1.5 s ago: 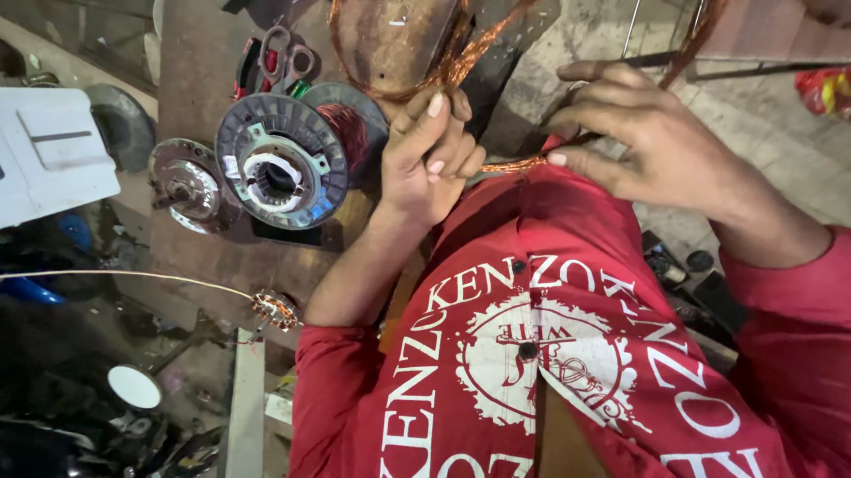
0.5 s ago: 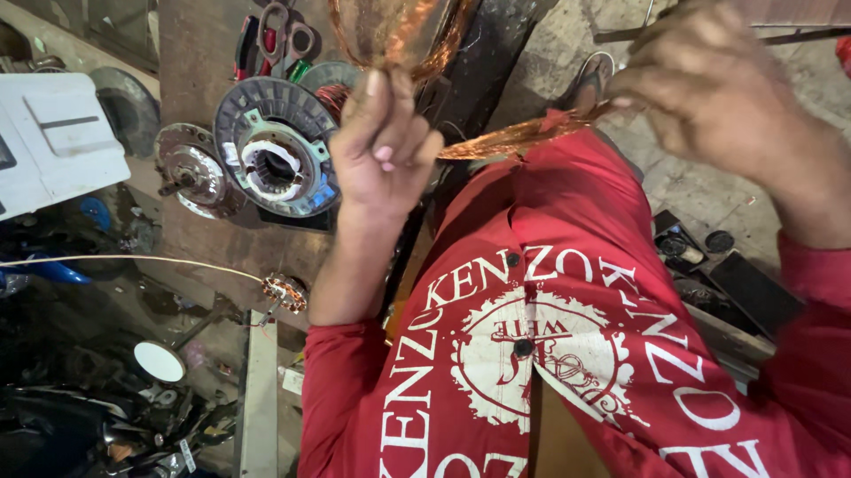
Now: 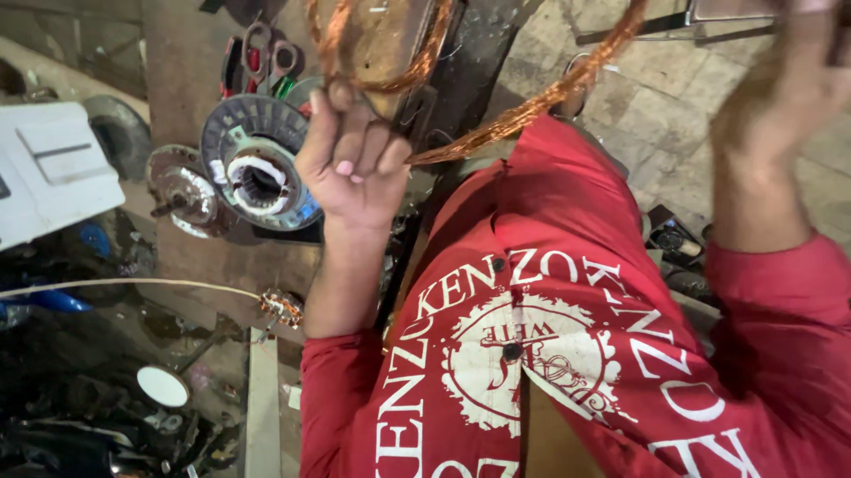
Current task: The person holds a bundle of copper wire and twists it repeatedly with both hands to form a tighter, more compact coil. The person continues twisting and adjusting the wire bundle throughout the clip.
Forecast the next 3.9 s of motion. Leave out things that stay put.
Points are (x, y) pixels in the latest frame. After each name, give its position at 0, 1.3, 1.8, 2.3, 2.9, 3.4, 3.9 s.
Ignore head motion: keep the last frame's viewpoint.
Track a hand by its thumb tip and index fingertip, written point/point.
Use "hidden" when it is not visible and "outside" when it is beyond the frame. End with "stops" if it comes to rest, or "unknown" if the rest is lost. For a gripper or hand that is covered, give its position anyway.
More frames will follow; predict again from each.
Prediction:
large copper wire coil: (519, 117) (527, 151) (502, 6) (501, 13) (509, 18) stops
left hand: (310, 96)/(338, 107) (281, 122)/(310, 132) (305, 142)/(332, 154) (315, 148)/(342, 160) (329, 149)/(355, 160) (354, 152)/(377, 154) (361, 148)/(387, 151)
right hand: (768, 12)/outside outside (668, 16)/(690, 1) (651, 38)/(638, 17) (664, 45)/(638, 25) (728, 33)/(725, 27) (622, 110)/(627, 103)

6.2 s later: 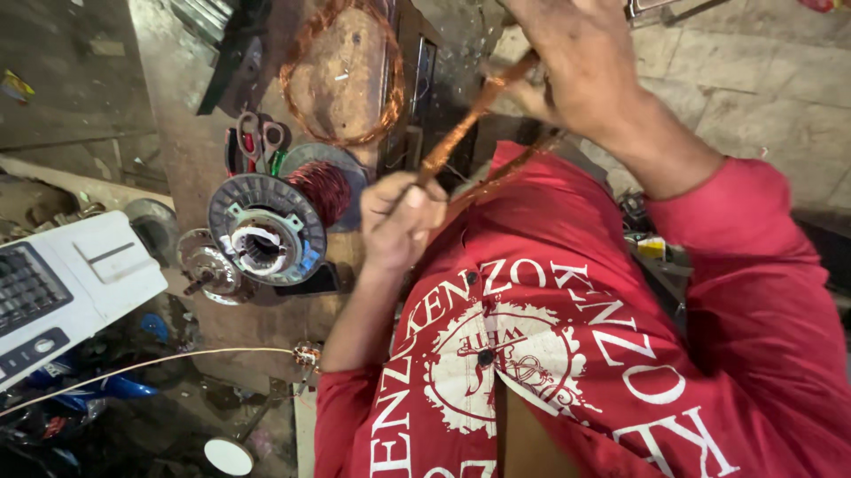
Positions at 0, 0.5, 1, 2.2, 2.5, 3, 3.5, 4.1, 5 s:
large copper wire coil: (472, 117) (535, 102) (550, 145) (473, 82) (499, 84) (541, 65) (575, 46) (594, 30) (560, 27)
left hand: (411, 198)/(424, 188) (508, 230)/(508, 200) (503, 233)/(494, 219) (412, 148)/(432, 127) (359, 166)/(369, 152) (345, 196)/(353, 184) (339, 219)/(348, 212) (347, 226)/(360, 223) (376, 213)/(386, 198)

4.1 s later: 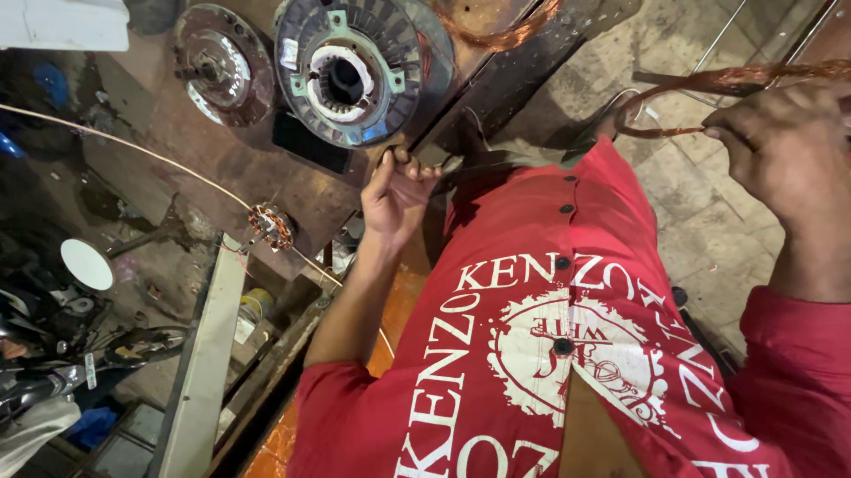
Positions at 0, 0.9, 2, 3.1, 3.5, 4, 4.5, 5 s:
large copper wire coil: (725, 77) (695, 57) (602, 94) (536, 154) (530, 127) (517, 74) (556, 136) (591, 143)
left hand: (384, 154)/(401, 157) (417, 153)/(431, 142) (546, 149)/(545, 129) (516, 146)/(509, 128) (497, 105)/(486, 92) (507, 82)/(481, 56) (544, 112)/(504, 56) (578, 120)/(535, 31)
right hand: (715, 131)/(724, 129) (693, 115)/(701, 108) (559, 134)/(556, 114) (491, 59)/(498, 57) (493, 68)/(494, 66) (563, 16)/(574, 14) outside outside

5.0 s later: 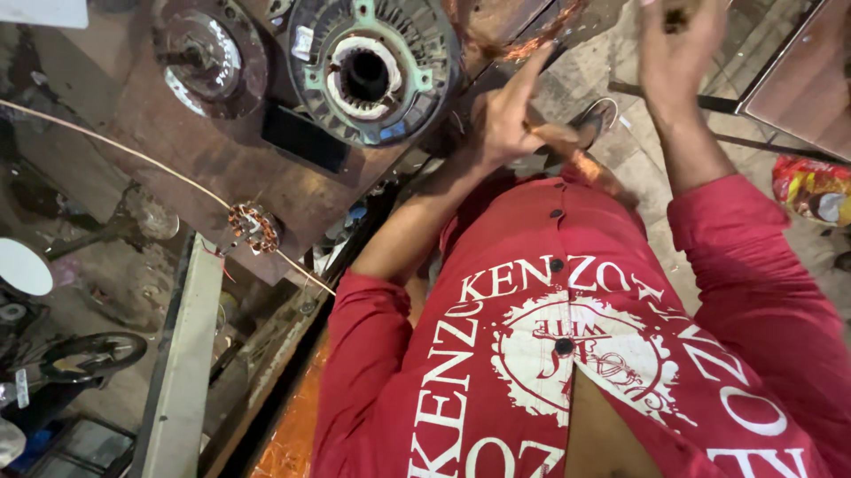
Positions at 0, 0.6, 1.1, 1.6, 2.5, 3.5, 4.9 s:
large copper wire coil: (585, 166) (571, 180) (569, 179) (583, 79) (570, 34) (557, 36) (573, 198)
left hand: (573, 141)/(537, 50) (522, 195)/(493, 119) (518, 178)/(498, 115) (578, 69)/(590, 20) (512, 25)/outside (508, 13)/outside (530, 181)/(517, 153)
right hand: (650, 1)/outside (589, 145)/(557, 132) (650, 36)/(644, 50) (594, 51)/(596, 48) outside outside outside

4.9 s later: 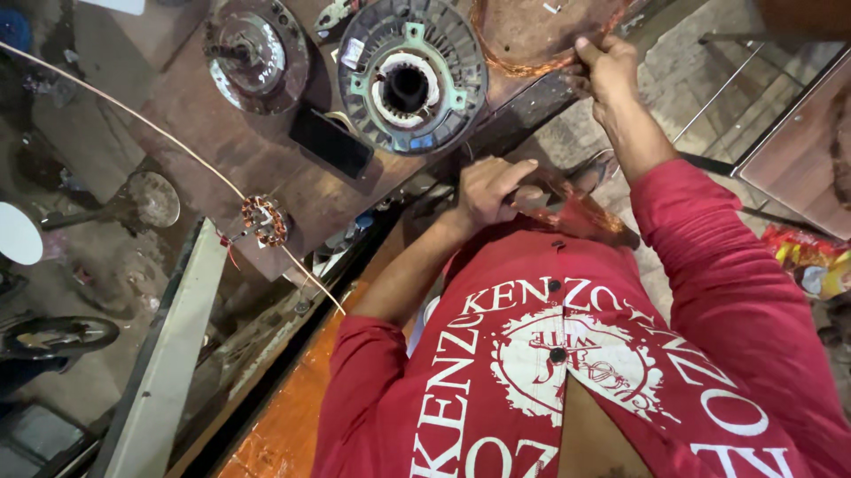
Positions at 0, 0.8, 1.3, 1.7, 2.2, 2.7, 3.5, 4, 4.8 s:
large copper wire coil: (578, 212) (587, 197) (623, 135) (609, 121) (597, 143) (519, 175) (599, 198) (614, 215) (594, 293)
left hand: (538, 193)/(530, 163) (579, 155)/(580, 126) (584, 164)/(581, 120) (621, 185)/(622, 144) (595, 177)/(612, 165) (524, 196)/(539, 196) (512, 280)/(511, 273) (490, 270)/(534, 267) (565, 303)/(600, 313)
right hand: (578, 39)/(575, 43) (569, 213)/(591, 170) (635, 167)/(634, 146) (608, 175)/(610, 157) (613, 183)/(603, 173) (639, 247)/(651, 238) (709, 73)/(708, 64) (720, 153)/(782, 111) (601, 312)/(597, 294)

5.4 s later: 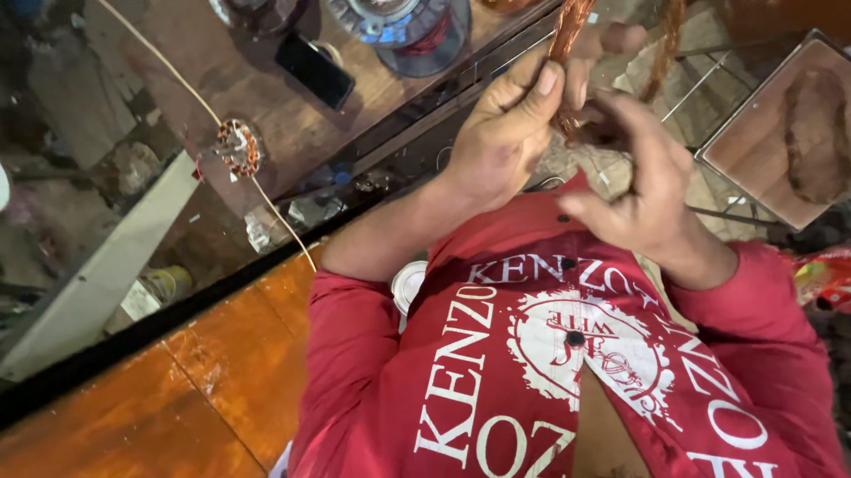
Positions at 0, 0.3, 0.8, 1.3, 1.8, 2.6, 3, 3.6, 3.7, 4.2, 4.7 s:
large copper wire coil: (578, 73) (595, 72) (582, 131) (586, 114) (625, 115) (481, 119) (473, 144) (486, 138) (494, 123) (517, 53) (531, 57)
left hand: (549, 68)/(567, 109) (553, 77)/(564, 116) (527, 73)/(545, 112) (539, 27)/(562, 66) (482, 12)/(511, 43) (362, 152)/(375, 164) (380, 178)/(395, 192) (420, 145)/(435, 168) (433, 120)/(447, 145) (443, 20)/(443, 71) (484, 16)/(483, 65)
right hand: (556, 169)/(589, 104) (574, 135)/(585, 110) (604, 174)/(609, 150) (618, 176)/(618, 164) (688, 164)/(702, 105) (565, 54)/(477, 93) outside/(550, 5) (566, 110)/(567, 45) (536, 160)/(516, 106) (532, 110)/(519, 105) (481, 140)/(479, 118)

